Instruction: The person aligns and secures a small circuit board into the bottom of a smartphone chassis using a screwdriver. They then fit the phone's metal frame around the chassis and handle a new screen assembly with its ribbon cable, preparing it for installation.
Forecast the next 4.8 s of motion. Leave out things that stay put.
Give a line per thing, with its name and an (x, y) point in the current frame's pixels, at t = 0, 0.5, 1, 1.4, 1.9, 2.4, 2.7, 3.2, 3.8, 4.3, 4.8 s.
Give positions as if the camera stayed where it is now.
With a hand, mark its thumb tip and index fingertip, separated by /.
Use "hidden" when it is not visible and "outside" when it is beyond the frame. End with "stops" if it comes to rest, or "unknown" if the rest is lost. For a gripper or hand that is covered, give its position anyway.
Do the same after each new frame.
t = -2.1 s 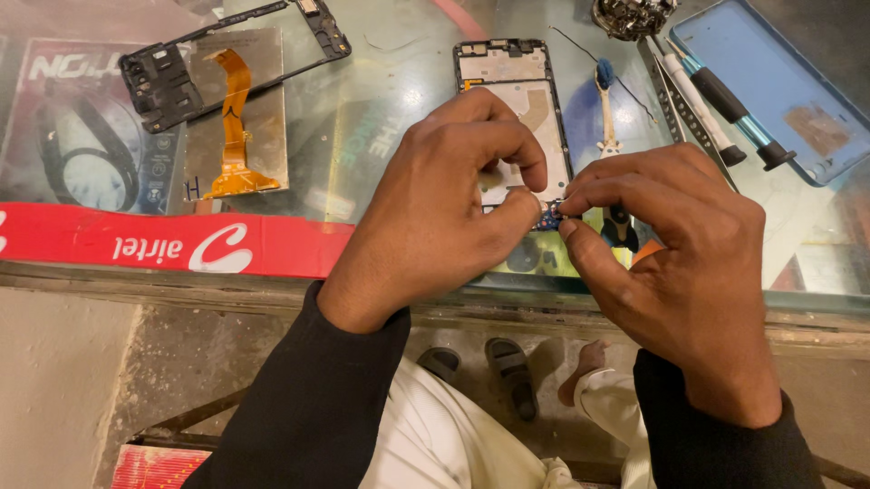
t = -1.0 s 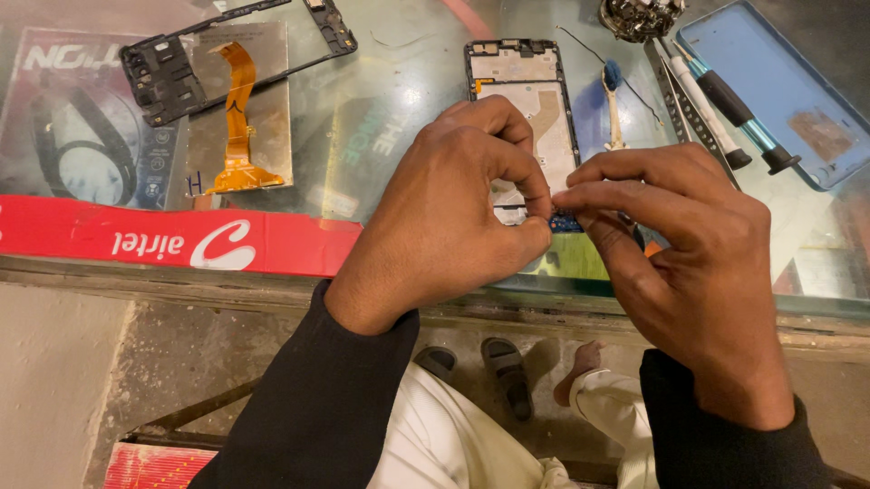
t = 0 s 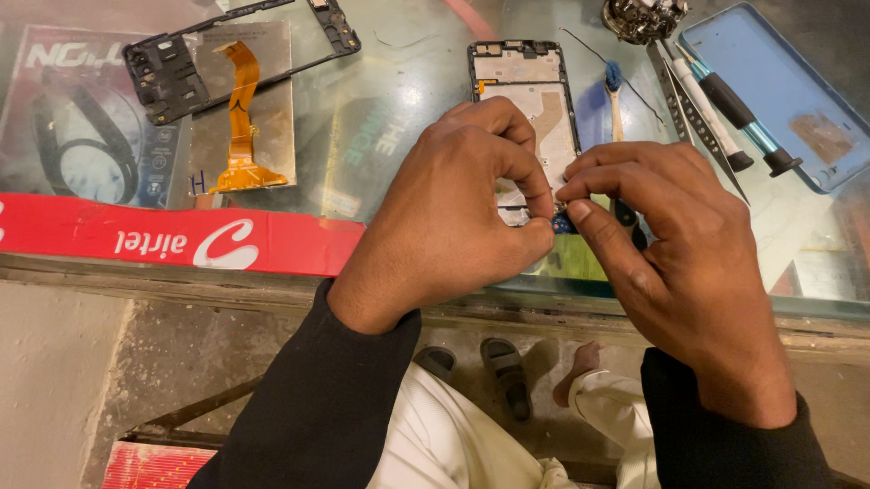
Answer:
small blue circuit board: (561, 223) (563, 223) (564, 224) (562, 225) (562, 226) (563, 228) (564, 229) (565, 229) (589, 217) (611, 210) (614, 212)
left hand: (543, 223)/(529, 218) (539, 222)/(528, 217) (537, 223)/(526, 218) (541, 223)/(527, 218) (543, 223)/(533, 207) (540, 227)/(538, 208) (541, 230)/(538, 208) (544, 231)/(539, 208) (557, 227)/(567, 195) (580, 224)/(570, 205) (582, 227)/(581, 201)
right hand: (570, 206)/(573, 192) (581, 201)/(587, 195) (588, 207)/(591, 206) (582, 207)/(584, 195) (569, 203)/(571, 191) (570, 206)/(578, 191) (569, 208)/(577, 193) (571, 210)/(579, 195) (640, 172)/(645, 163) (691, 156)/(690, 151) (651, 213)/(670, 183)

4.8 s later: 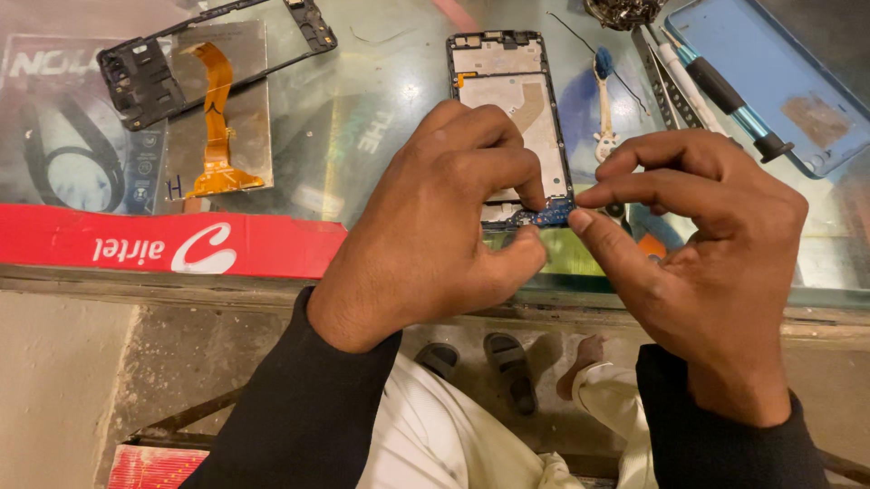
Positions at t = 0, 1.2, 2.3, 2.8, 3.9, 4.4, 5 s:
white precision screwdriver: (687, 90) (687, 90) (687, 90) (692, 114) (739, 301) (719, 308) (710, 304)
right hand: (583, 214)/(594, 188) (646, 250)/(651, 223) (751, 157)/(776, 129) (724, 162)/(742, 158) (827, 367)/(795, 308) (650, 264)/(674, 262) (626, 255)/(648, 258)

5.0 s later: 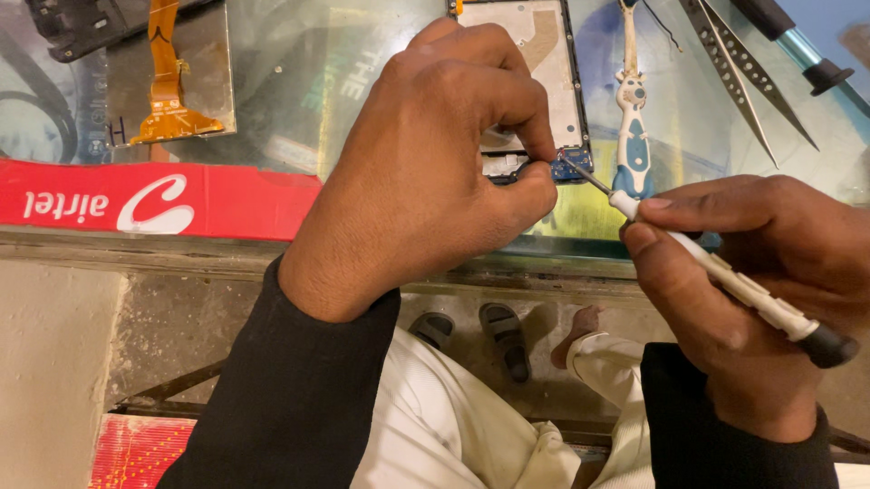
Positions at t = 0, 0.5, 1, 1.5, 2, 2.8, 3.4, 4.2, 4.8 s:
white precision screwdriver: (720, 272) (726, 274) (722, 271) (723, 271) (730, 274) (722, 273) (709, 278) (778, 248) (769, 244)
right hand: (644, 214)/(669, 217) (651, 224)/(676, 215) (647, 216)/(676, 206) (646, 219)/(675, 218) (654, 220)/(682, 219) (645, 221)/(676, 220) (647, 224)/(660, 222) (687, 186)/(685, 195) (687, 183)/(681, 192)

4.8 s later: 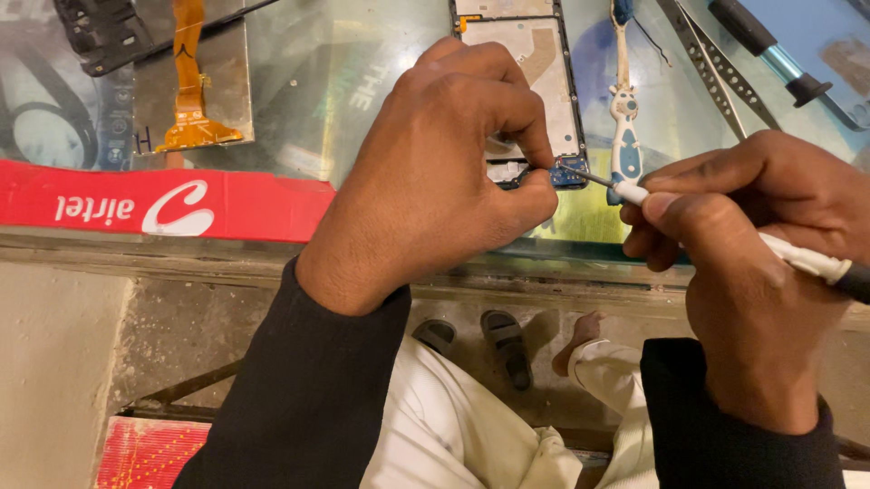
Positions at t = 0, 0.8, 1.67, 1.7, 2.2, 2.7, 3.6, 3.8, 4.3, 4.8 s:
white precision screwdriver: (761, 239) (712, 240) (734, 236) (733, 237) (727, 237) (727, 237) (724, 236) (724, 236) (726, 237) (742, 249)
right hand: (681, 184)/(676, 193) (635, 194)/(665, 193) (662, 189)/(685, 188) (659, 190)/(682, 189) (652, 186)/(674, 192) (654, 182)/(677, 187) (650, 186)/(672, 188) (647, 183)/(674, 184) (654, 191)/(679, 199) (670, 201)/(693, 203)

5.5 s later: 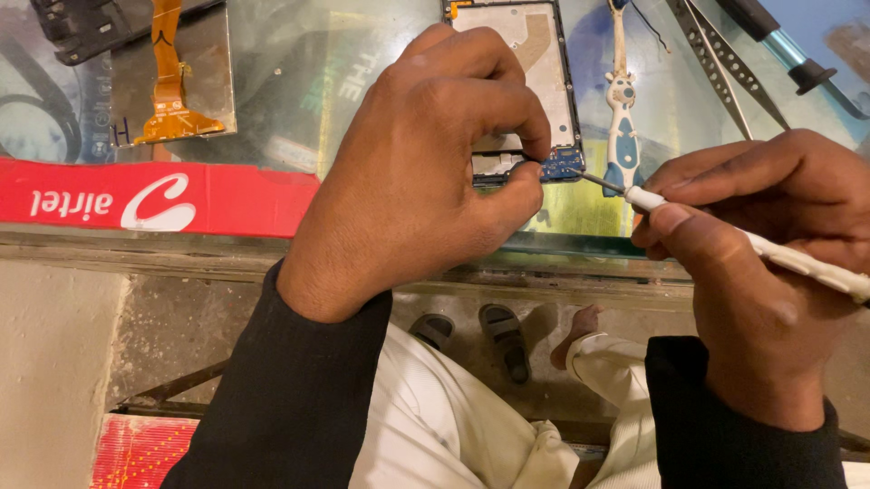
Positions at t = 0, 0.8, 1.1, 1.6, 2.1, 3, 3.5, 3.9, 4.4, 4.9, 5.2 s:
white precision screwdriver: (750, 243) (736, 176) (722, 178) (734, 181) (746, 185) (663, 263) (660, 268) (657, 268) (655, 261) (789, 306) (829, 270)
black phone frame with camera lenses: (110, 18) (110, 18) (110, 18) (110, 18) (110, 18) (110, 18) (110, 18) outside outside (462, 264) (556, 283)
left hand: (526, 165)/(520, 152) (511, 131)/(504, 107) (537, 162)/(516, 115) (531, 161)/(514, 119) (521, 127)/(508, 103) (466, 249)/(446, 205) (124, 30)/outside (127, 58)/outside (18, 19)/(39, 21) (373, 331)/(363, 320) (470, 339)/(487, 359)
right hand: (675, 195)/(695, 197) (629, 163)/(677, 116) (617, 163)/(661, 112) (638, 172)/(670, 118) (656, 174)/(694, 125) (608, 250)/(628, 242) (598, 252)/(622, 243) (598, 253)/(622, 247) (595, 252)/(621, 246) (721, 266)/(767, 245) (734, 234)/(764, 254)

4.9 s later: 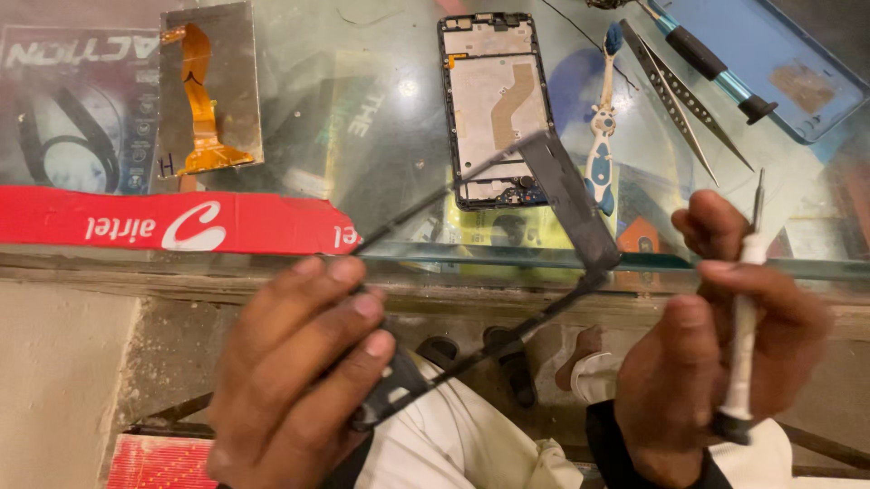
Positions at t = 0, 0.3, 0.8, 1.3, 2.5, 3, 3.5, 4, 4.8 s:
white precision screwdriver: (745, 310) (781, 279) (739, 399) (656, 405) (641, 404) (642, 404) (640, 404) (637, 406) (667, 406)
black phone frame with camera lenses: (462, 278) (546, 296) (556, 304) (523, 267) (518, 262) (514, 259) (511, 257) (509, 260) (558, 258)
left hand: (384, 342)/(377, 329) (471, 349)/(486, 363) (452, 373)/(345, 326) (526, 346)/(530, 330) (523, 347)/(522, 319) (525, 348)/(522, 323) (522, 347)/(519, 321) (532, 361)/(524, 325) (503, 358)/(496, 314)
right hand: (685, 276)/(725, 258) (700, 249)/(727, 267) (648, 352)/(710, 360) (586, 368)/(619, 376) (571, 370)/(610, 382) (575, 370)/(614, 385) (574, 370)/(613, 384) (563, 370)/(605, 392) (602, 382)/(640, 386)

